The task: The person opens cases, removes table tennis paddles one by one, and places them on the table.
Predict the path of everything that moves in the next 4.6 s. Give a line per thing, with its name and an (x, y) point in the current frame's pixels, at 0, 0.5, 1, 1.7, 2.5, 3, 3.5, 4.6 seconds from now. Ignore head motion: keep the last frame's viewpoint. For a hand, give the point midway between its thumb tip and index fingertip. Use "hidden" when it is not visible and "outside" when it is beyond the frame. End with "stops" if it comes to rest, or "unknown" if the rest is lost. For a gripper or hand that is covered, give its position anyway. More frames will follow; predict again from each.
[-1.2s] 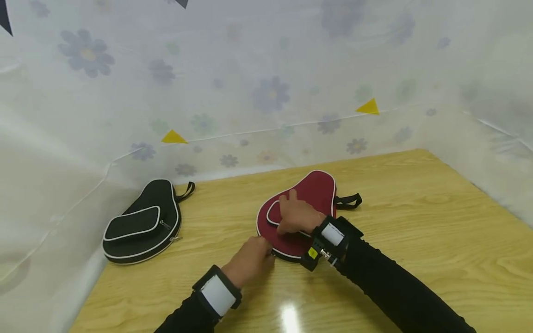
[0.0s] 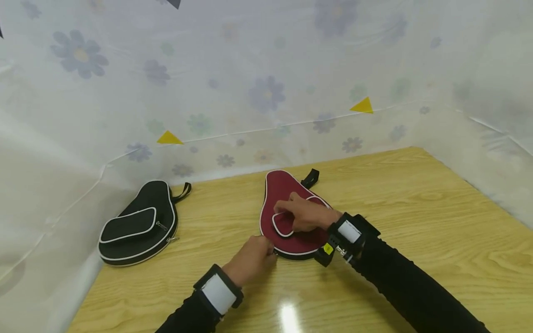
left hand: (272, 259) (273, 258) (275, 259) (276, 255) (276, 251) (276, 252) (275, 251) (266, 244)
right hand: (290, 221) (289, 220) (276, 225) (285, 230) (303, 233) (293, 218) (293, 220) (303, 215)

